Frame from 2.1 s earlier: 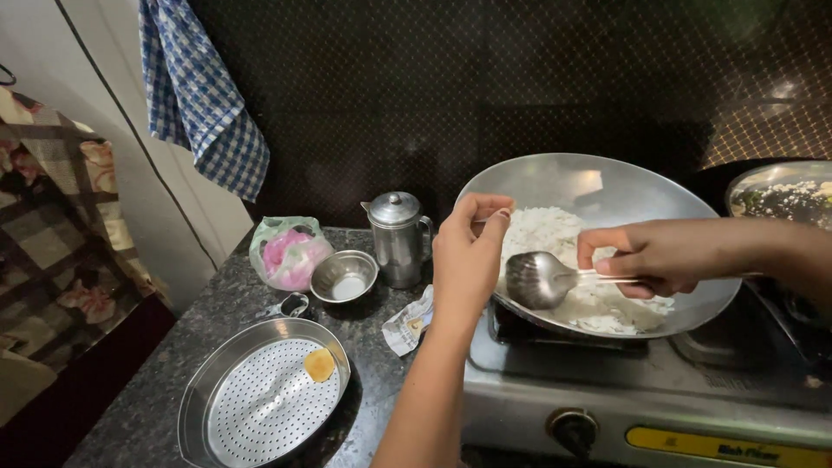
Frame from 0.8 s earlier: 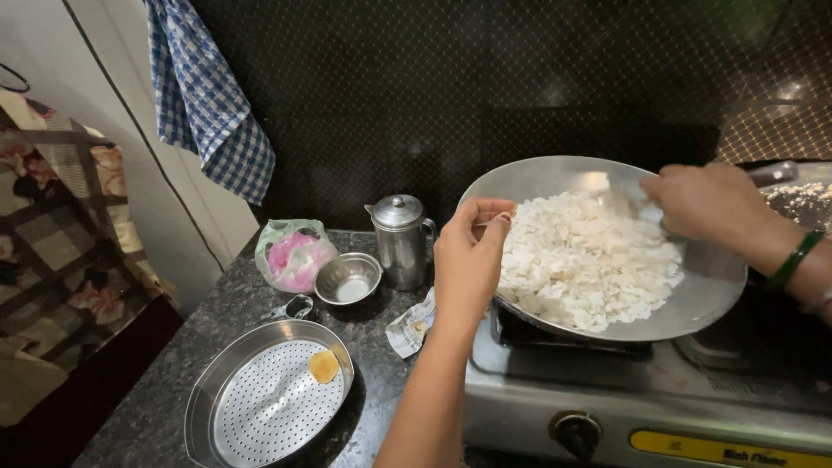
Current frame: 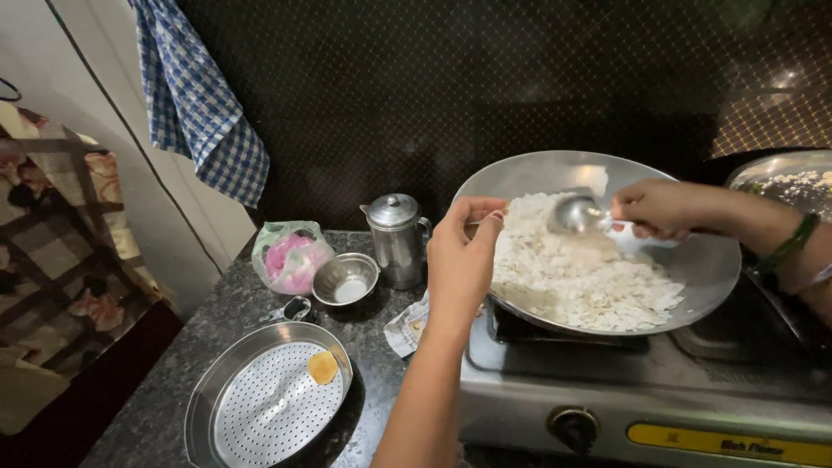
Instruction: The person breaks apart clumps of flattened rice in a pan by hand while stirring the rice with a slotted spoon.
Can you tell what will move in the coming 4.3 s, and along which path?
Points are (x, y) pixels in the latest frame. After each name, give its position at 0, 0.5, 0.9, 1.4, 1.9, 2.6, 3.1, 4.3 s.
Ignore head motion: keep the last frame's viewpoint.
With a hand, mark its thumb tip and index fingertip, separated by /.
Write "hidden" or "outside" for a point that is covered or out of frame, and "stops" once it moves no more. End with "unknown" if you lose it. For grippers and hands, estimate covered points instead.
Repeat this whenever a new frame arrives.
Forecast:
steel slotted spoon: (591, 217) (638, 182) (572, 192) (629, 200) (631, 233) (634, 287) (679, 232) (678, 221)
white flattened rice: (578, 269) (576, 267) (577, 267) (605, 282) (627, 284) (592, 294) (649, 301) (633, 290)
left hand: (495, 216)/(499, 205) (494, 217)/(499, 208) (486, 218)/(489, 211) (516, 221)/(520, 214) (543, 229)/(537, 216) (570, 275)/(568, 251) (563, 245)/(565, 233) (645, 236)/(646, 229)
right hand: (612, 217)/(616, 232) (674, 177)/(671, 178) (573, 200)/(565, 196) (667, 191)/(652, 188) (742, 259)/(723, 251) (633, 303)/(641, 303) (725, 254)/(716, 254) (707, 255)/(688, 212)

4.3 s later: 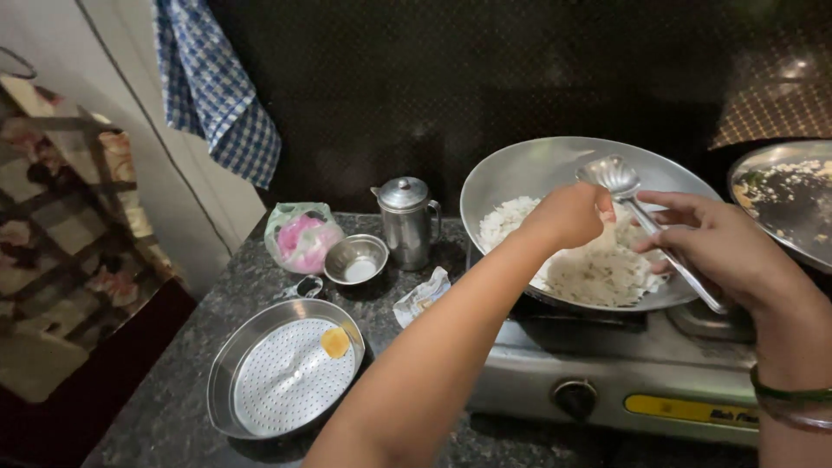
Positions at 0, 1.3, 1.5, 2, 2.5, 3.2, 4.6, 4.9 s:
steel slotted spoon: (634, 208) (569, 224) (573, 205) (569, 196) (487, 166) hidden (480, 228) (529, 227)
white flattened rice: (578, 260) (522, 296) (522, 296) (522, 296) (522, 296) (529, 281) (543, 276) (544, 273)
left hand: (606, 221)/(608, 215) (616, 269)/(582, 257) (616, 259)/(584, 232) (581, 253)/(576, 223) (463, 199)/(462, 194) (459, 196)/(452, 191) (466, 210)/(462, 199) (498, 229)/(497, 238)
right hand: (655, 239)/(645, 201) (593, 302)/(589, 244) (592, 294)/(591, 224) (574, 282)/(586, 218) (576, 282)/(576, 238) (588, 285)/(590, 266) (611, 291)/(609, 274) (612, 283)/(610, 267)

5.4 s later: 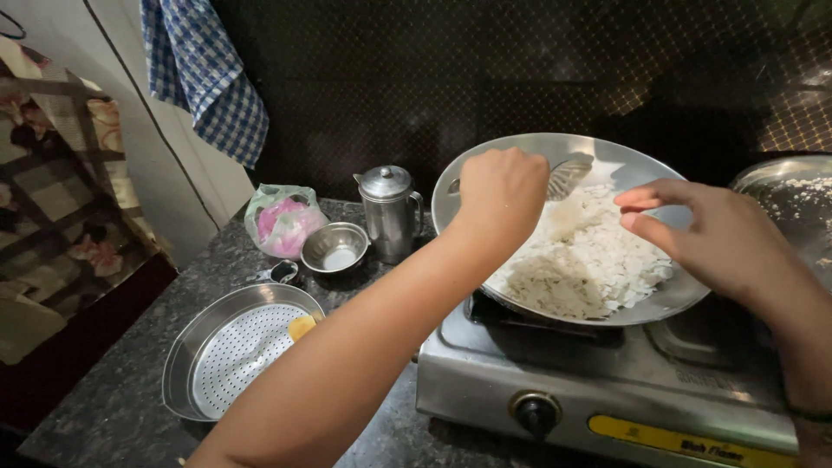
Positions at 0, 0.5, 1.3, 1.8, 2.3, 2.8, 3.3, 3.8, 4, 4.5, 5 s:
steel slotted spoon: (562, 178) (584, 158) (624, 182) (592, 224) (637, 185) (619, 202) (603, 217) (634, 179) (667, 176) (550, 191) (623, 163)
white flattened rice: (578, 256) (576, 271) (606, 257) (591, 268) (597, 262) (598, 273) (569, 258) (579, 252) (573, 254) stops
left hand: (519, 185)/(524, 190) (573, 197)/(545, 169) (536, 238)/(532, 221) (497, 204)/(499, 207) (531, 241)/(516, 221) (542, 282)/(539, 253) (551, 206)/(557, 190) (544, 277)/(536, 251) (540, 229)/(539, 205) (499, 203)/(512, 176) (481, 196)/(491, 176)
right hand: (624, 222)/(628, 205) (574, 187)/(567, 204) (673, 185)/(660, 174) (617, 213)/(629, 228) (698, 169)/(677, 163) (681, 256)/(683, 250) (636, 218)/(654, 239) (690, 172)/(704, 163) (728, 167)/(729, 167) (583, 195)/(551, 181) (692, 165)/(667, 158)

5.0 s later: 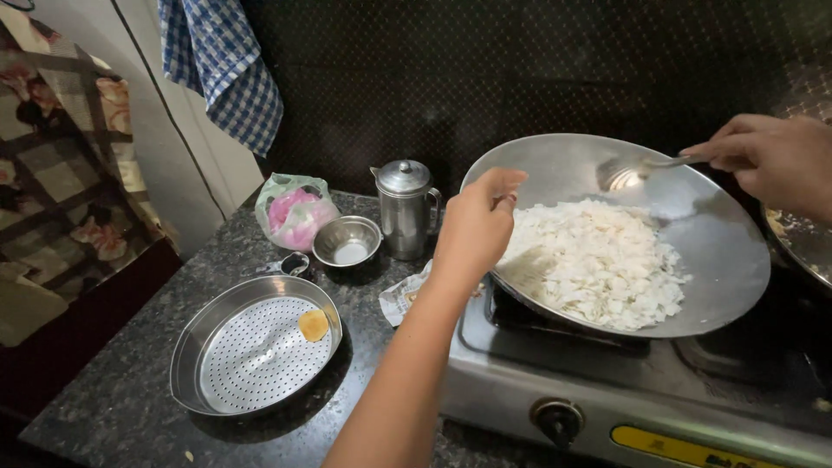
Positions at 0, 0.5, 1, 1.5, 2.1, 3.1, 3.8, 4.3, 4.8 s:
steel slotted spoon: (646, 166) (632, 186) (618, 207) (611, 245) (600, 197) (598, 229) (609, 217) (630, 193) (623, 223)
left hand: (507, 194)/(518, 174) (509, 200)/(521, 181) (504, 202)/(517, 183) (503, 205)/(516, 186) (512, 211)/(528, 187) (544, 218)/(551, 198) (544, 220)/(555, 202) stops
right hand: (719, 171)/(692, 163) (698, 257)/(687, 253) (652, 210)/(665, 230) (662, 241)/(677, 248) (640, 207)/(644, 210) (639, 260)/(630, 236) (648, 248)/(630, 214) (664, 231)/(691, 191) (662, 217)/(697, 183)

